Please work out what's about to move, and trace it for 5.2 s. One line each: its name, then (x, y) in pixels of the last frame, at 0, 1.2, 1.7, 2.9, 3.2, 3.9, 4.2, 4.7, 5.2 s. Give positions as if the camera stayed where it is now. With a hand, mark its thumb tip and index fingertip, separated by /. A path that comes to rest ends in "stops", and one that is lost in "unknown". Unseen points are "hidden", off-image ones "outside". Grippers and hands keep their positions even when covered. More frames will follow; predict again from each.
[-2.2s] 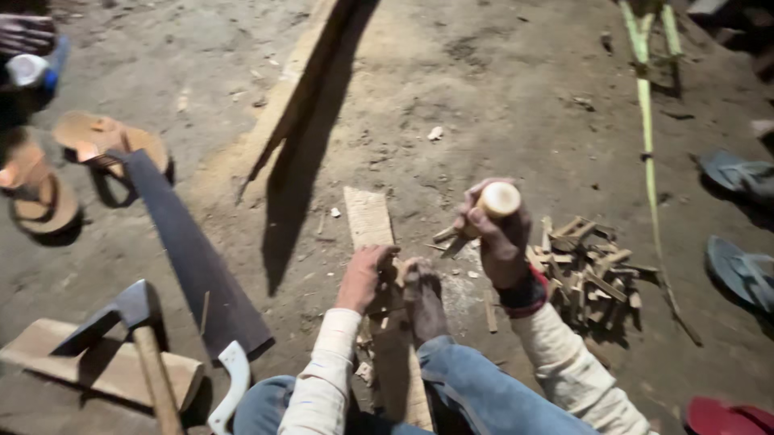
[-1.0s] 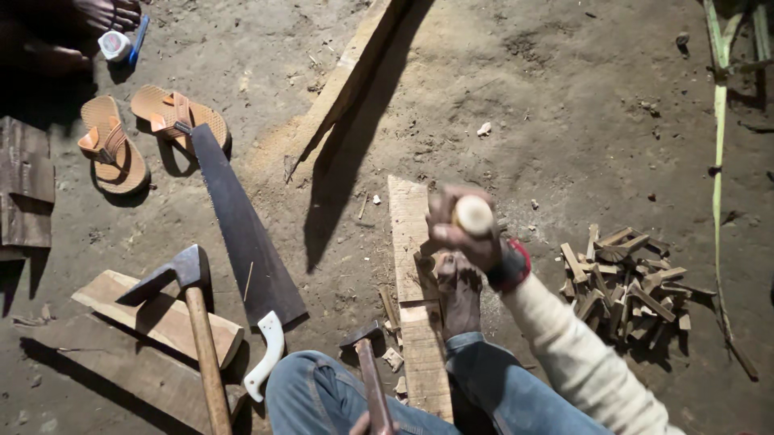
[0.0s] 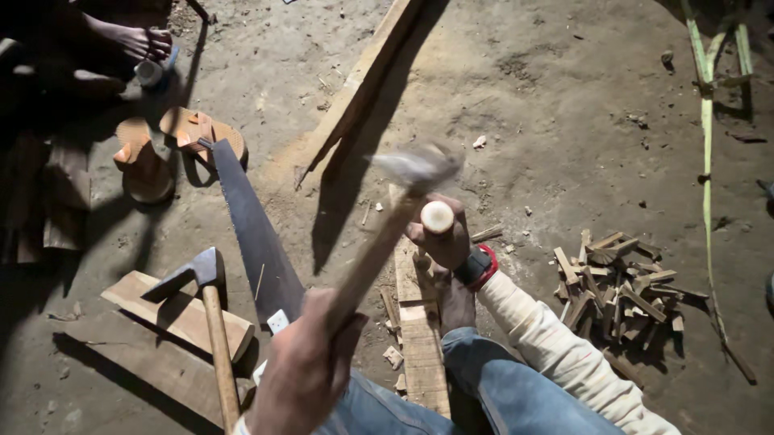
wooden-handled chisel: (432, 232) (448, 219) (433, 220) (448, 241) (463, 217) (434, 228) (435, 226) (443, 240) (421, 242)
wooden-handled hammer: (373, 260) (344, 293) (324, 271) (374, 287) (379, 285) (378, 252) (335, 227) (392, 264) (347, 295)
left hand: (361, 327)/(344, 311) (339, 356)/(333, 340) (323, 347)/(316, 325) (366, 335)/(358, 323) (369, 340)/(364, 320) (361, 298)/(348, 284) (356, 297)/(342, 285) (371, 306)/(356, 298) (345, 348)/(336, 342)
right hand: (409, 225)/(429, 194) (423, 200)/(434, 205) (401, 210)/(414, 212) (427, 230)/(442, 209) (447, 189)/(452, 198) (409, 216)/(421, 193) (403, 220)/(417, 216) (413, 232)/(418, 216) (401, 258)/(408, 247)

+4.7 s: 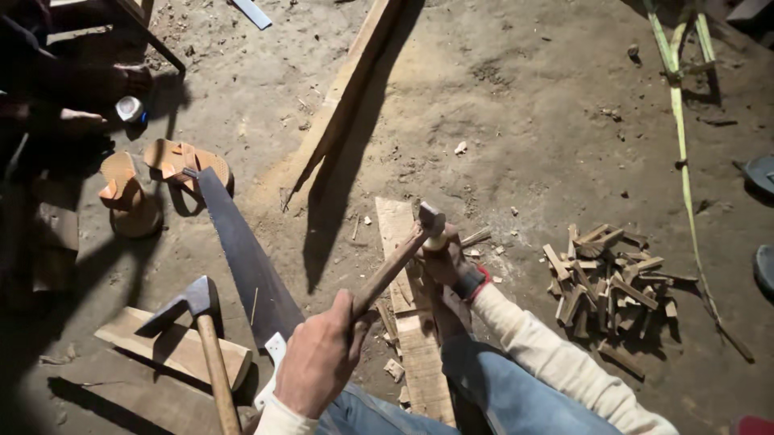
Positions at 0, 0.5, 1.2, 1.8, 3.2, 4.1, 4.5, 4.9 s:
wooden-handled chisel: (433, 247) (412, 251) (428, 224) (415, 241) (440, 236) (404, 259) (422, 243) (433, 251)
wooden-handled hammer: (385, 275) (343, 310) (326, 328) (320, 319) (350, 306) (317, 295) (361, 274) (380, 287)
left hand: (367, 320)/(352, 313) (345, 364)/(335, 359) (334, 380)/(326, 376) (326, 377)/(321, 358) (347, 364)/(341, 346) (326, 352)/(317, 333) (345, 332)/(329, 329) (365, 337)/(355, 321)
right hand: (403, 242)/(406, 226) (393, 268)/(400, 257) (396, 211)/(409, 216) (381, 247)/(397, 245) (413, 229)/(425, 232) (375, 256)/(390, 250) (392, 247)/(400, 239) (407, 263)/(405, 239)

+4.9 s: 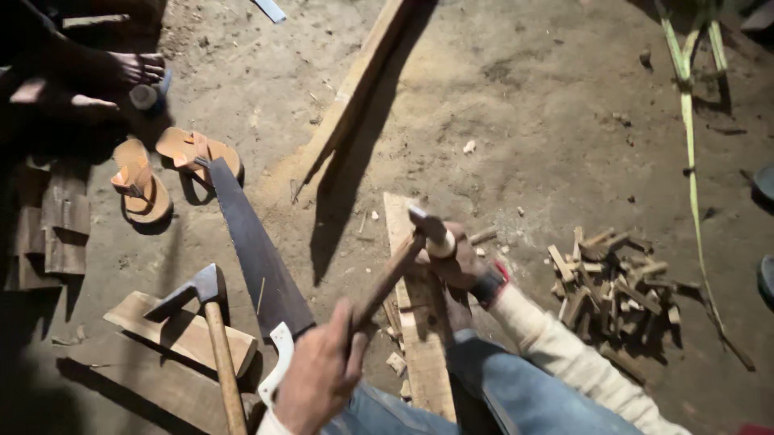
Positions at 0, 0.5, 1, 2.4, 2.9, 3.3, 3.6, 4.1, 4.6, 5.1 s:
wooden-handled chisel: (439, 249) (424, 261) (431, 221) (444, 237) (420, 271) (439, 238) (435, 239) (439, 247) (437, 251) (439, 259)
wooden-handled hammer: (386, 282) (326, 302) (346, 298) (373, 360) (374, 360) (370, 353) (327, 300) (350, 273) (336, 272) (393, 294)
left hand: (370, 330)/(360, 314) (330, 357)/(326, 333) (350, 353)/(348, 345) (400, 365)/(403, 372) (403, 360)/(405, 369) (394, 354)/(394, 354) (342, 354)/(323, 322) (353, 352)/(338, 320) (356, 339)/(347, 310) (372, 346)/(363, 323)
right hand: (413, 259)/(411, 235) (412, 278)/(416, 263) (415, 214)/(416, 207) (416, 227)/(430, 225) (391, 283)/(402, 274) (409, 243)/(419, 241) (408, 243)/(418, 241) (410, 253)/(417, 251) (407, 252)/(417, 240) (404, 270)/(407, 264)

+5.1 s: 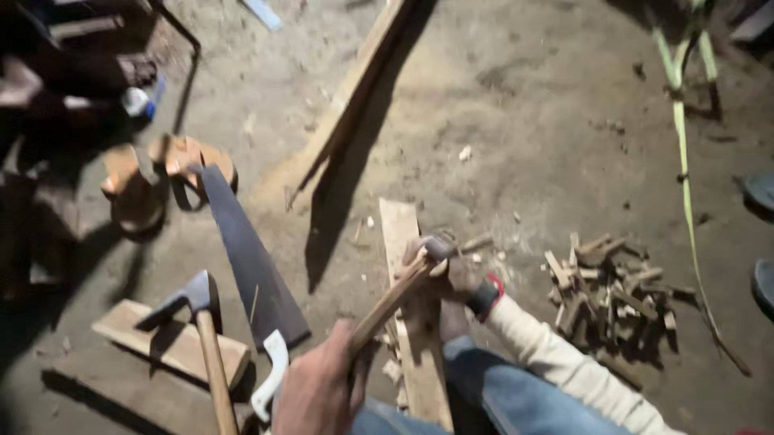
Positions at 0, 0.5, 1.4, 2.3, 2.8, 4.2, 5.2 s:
wooden-handled chisel: (435, 265) (420, 252) (435, 270) (460, 282) (464, 272) (418, 253) (420, 250)
wooden-handled hammer: (389, 302) (370, 344) (359, 318) (359, 318) (374, 351) (379, 345) (380, 354)
left hand: (369, 356)/(359, 332) (394, 342)/(375, 326) (418, 263)/(435, 246) (439, 258)/(410, 209) (394, 365)/(365, 333) (398, 352)/(365, 323) (397, 349)/(382, 333)
right hand: (400, 277)/(403, 270) (396, 260)/(404, 256) (423, 283)/(426, 264) (413, 284)/(425, 281) (418, 281)/(415, 273) (403, 256)/(414, 249) (387, 258)/(403, 254)

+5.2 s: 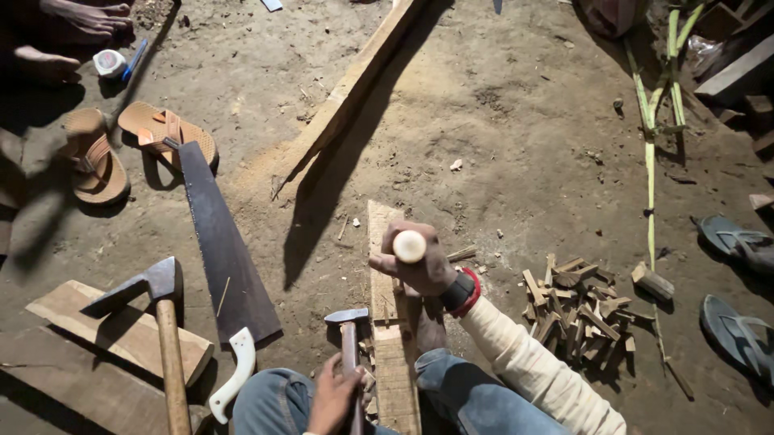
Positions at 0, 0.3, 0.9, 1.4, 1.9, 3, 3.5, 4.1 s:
wooden-handled chisel: (406, 256) (409, 255) (410, 259) (413, 257) (382, 265) (438, 245) (446, 247) (437, 257)
wooden-handled hammer: (350, 359) (343, 354) (317, 256) (359, 287) (309, 351) (348, 370) (348, 374) (348, 376)
left hand: (368, 355)/(353, 338) (357, 365)/(356, 349) (320, 323)/(311, 290) (344, 352)/(339, 320) (325, 379)/(314, 363) (364, 386)/(360, 379) (362, 394)/(358, 387) (361, 396)/(347, 383)
right hand: (372, 261)/(389, 258) (376, 259)/(390, 258) (377, 261)/(392, 260) (383, 262)/(387, 255) (356, 274)/(368, 267) (428, 246)/(427, 236) (430, 239)/(434, 239) (416, 247)/(423, 248)

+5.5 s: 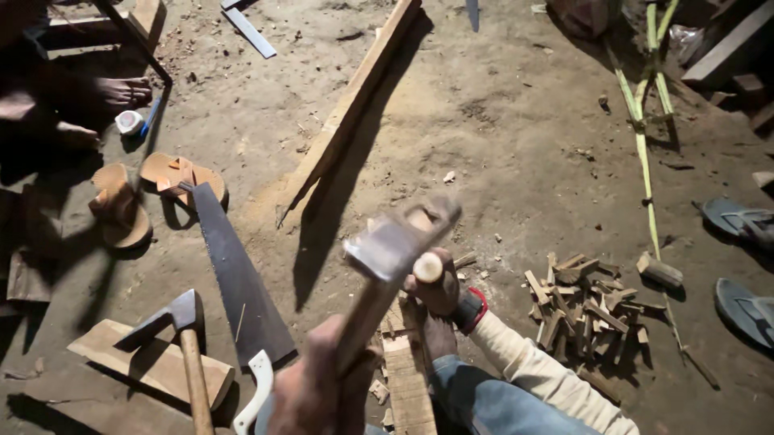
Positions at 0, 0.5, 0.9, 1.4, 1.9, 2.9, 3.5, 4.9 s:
wooden-handled chisel: (426, 274) (427, 279) (432, 281) (438, 280) (436, 271) (482, 261) hidden (475, 311)
wooden-handled hammer: (370, 308) (349, 329) (334, 344) (330, 344) (330, 344) (330, 344) (330, 344) (329, 374)
small wooden strip: hidden (375, 343) (375, 343) (365, 326) (403, 301) (390, 306) (408, 295) (487, 270)
left hand: (369, 351)/(361, 317) (354, 381)/(345, 363) (371, 363)/(361, 338) (360, 332)/(360, 317) (399, 320)/(414, 286) (370, 304)/(369, 287) (409, 300)/(392, 272) (373, 371)/(363, 354)
right hand: (400, 275)/(406, 267) (402, 283)/(410, 280) (409, 285)/(417, 283) (415, 283)/(423, 280) (419, 278)/(426, 277) (463, 266)/(484, 231) (421, 294)/(412, 285) (477, 331)/(492, 315)

